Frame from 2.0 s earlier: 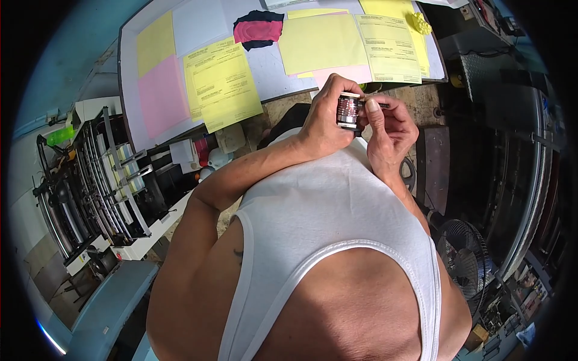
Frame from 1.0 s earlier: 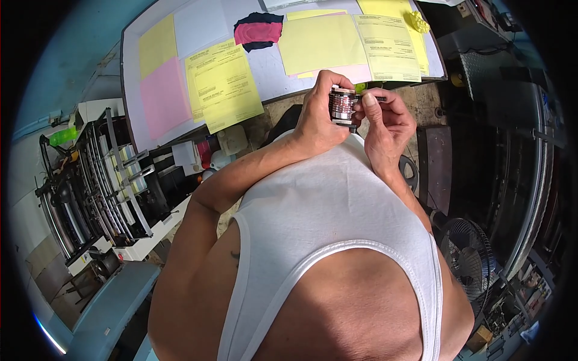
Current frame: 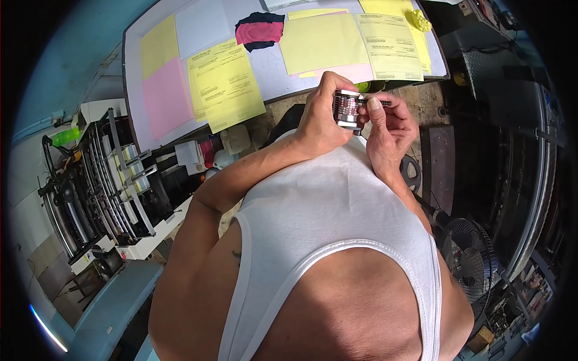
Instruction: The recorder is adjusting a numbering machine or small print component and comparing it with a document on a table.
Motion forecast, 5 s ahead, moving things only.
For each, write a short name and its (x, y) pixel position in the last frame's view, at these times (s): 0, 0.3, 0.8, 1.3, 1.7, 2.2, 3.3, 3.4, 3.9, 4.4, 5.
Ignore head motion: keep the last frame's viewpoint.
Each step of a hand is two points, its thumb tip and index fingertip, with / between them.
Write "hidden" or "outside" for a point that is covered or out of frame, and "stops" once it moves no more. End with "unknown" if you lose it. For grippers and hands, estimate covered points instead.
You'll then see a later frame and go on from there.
metal numbering machine: (347, 108) (343, 108) (346, 109) (346, 109) (347, 111) (347, 114) (350, 117) (349, 115) (329, 101) (232, 193) (201, 295)
thin dark stylus tool: (377, 102) (374, 100) (376, 103) (376, 102) (377, 103) (376, 107) (379, 111) (379, 111) (378, 90) (287, 101) (200, 254)
left hand: (362, 118)/(349, 90) (360, 119)/(345, 90) (361, 120)/(347, 91) (360, 116)/(347, 90) (360, 119)/(349, 92) (362, 122)/(347, 94) (364, 124)/(352, 97) (364, 124)/(351, 97) (349, 108)/(329, 85) (245, 177)/(223, 184) (194, 285)/(195, 296)
right hand: (374, 100)/(371, 97) (373, 99)/(370, 97) (372, 101)/(370, 98) (373, 100)/(370, 98) (373, 103)/(371, 98) (373, 106)/(370, 102) (375, 107)/(373, 106) (376, 107)/(374, 105) (389, 84)/(382, 81) (286, 106)/(285, 104) (202, 253)/(200, 252)

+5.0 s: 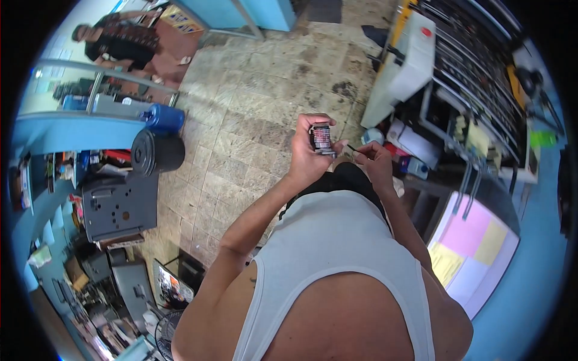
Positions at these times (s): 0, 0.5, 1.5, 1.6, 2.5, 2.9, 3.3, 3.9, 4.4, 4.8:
metal numbering machine: (322, 138) (293, 24) outside outside hidden hidden hidden hidden hidden hidden
thin dark stylus tool: (357, 151) (332, 40) outside outside outside hidden hidden hidden hidden hidden
left hand: (345, 146)/(326, 123) (309, 29)/(298, 15) outside outside unknown
right hand: (357, 155)/(359, 153) (328, 42)/(332, 41) outside outside outside outside unknown

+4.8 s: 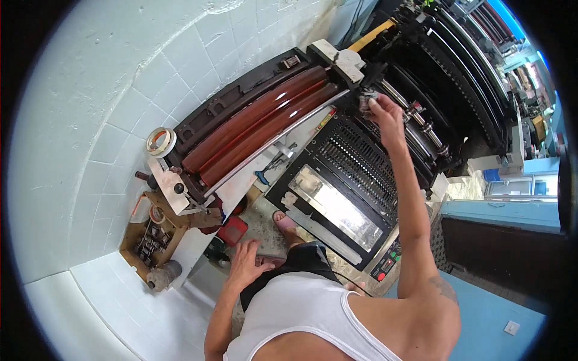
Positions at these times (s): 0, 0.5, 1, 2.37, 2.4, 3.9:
metal numbering machine: (368, 102) (326, 94) (312, 118) (285, 167) (285, 167) (314, 81)
left hand: (272, 266)/(260, 241) (253, 272)/(242, 256) (285, 216)/(272, 198) (289, 180)/(274, 158) (289, 180)/(274, 158) (227, 295)/(236, 306)
right hand: (370, 102)/(364, 99) (336, 88)/(316, 85) (324, 111)/(296, 110) (297, 158)/(276, 158) (296, 159)/(276, 158) (318, 76)/(313, 79)

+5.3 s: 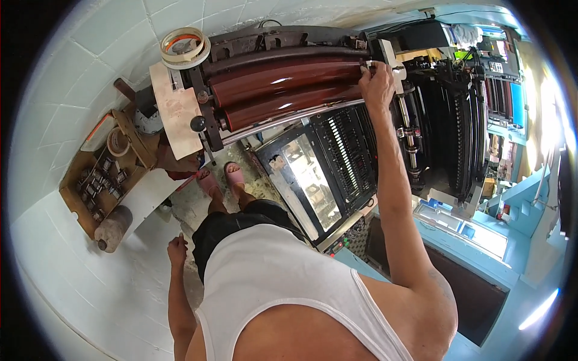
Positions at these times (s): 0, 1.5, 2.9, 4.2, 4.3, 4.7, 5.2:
metal numbering machine: (368, 69) (339, 93) (342, 165) (376, 300) (380, 296) (402, 279) (428, 253)
left hand: (180, 233)/(185, 244) (178, 230)/(184, 239) (194, 222)/(190, 230) (370, 302)/(381, 297) (374, 298)/(385, 293) (398, 280)/(406, 277) (424, 253)/(432, 251)
right hand: (368, 67)/(376, 65) (342, 93)/(338, 84) (356, 169)/(340, 155) (378, 303)/(377, 296) (382, 299)/(382, 292) (403, 282)/(403, 275) (428, 255)/(429, 249)

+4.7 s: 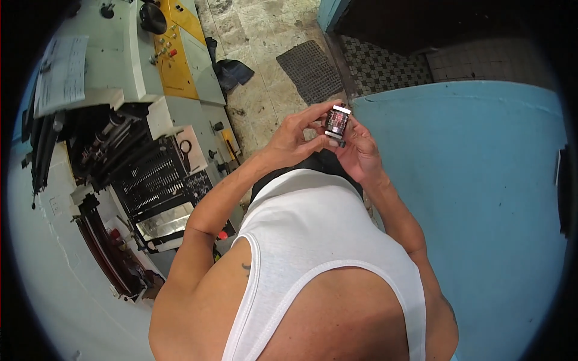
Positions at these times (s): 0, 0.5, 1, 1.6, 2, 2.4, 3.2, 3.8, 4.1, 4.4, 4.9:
metal numbering machine: (337, 122) outside outside hidden hidden hidden hidden hidden hidden hidden hidden
left hand: (326, 141)/(339, 103) outside outside unknown
right hand: (350, 123)/(331, 112) outside outside unknown

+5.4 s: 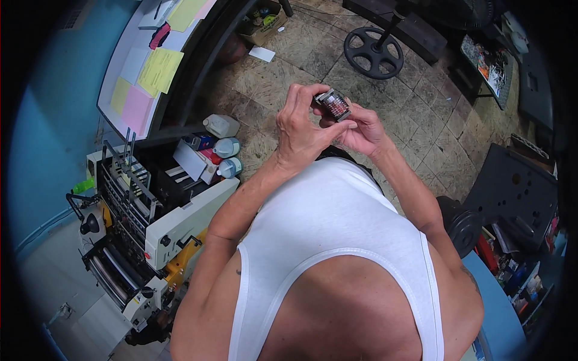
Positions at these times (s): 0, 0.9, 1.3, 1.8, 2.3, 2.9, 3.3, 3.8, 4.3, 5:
metal numbering machine: (334, 105) (257, 38) outside outside outside outside outside stops
left hand: (351, 125)/(328, 90) (258, 46)/(232, 26) (204, 9)/(192, 6) outside outside outside outside outside stops
right hand: (349, 102)/(325, 99) (268, 31)/(257, 42) outside outside outside outside outside outside stops

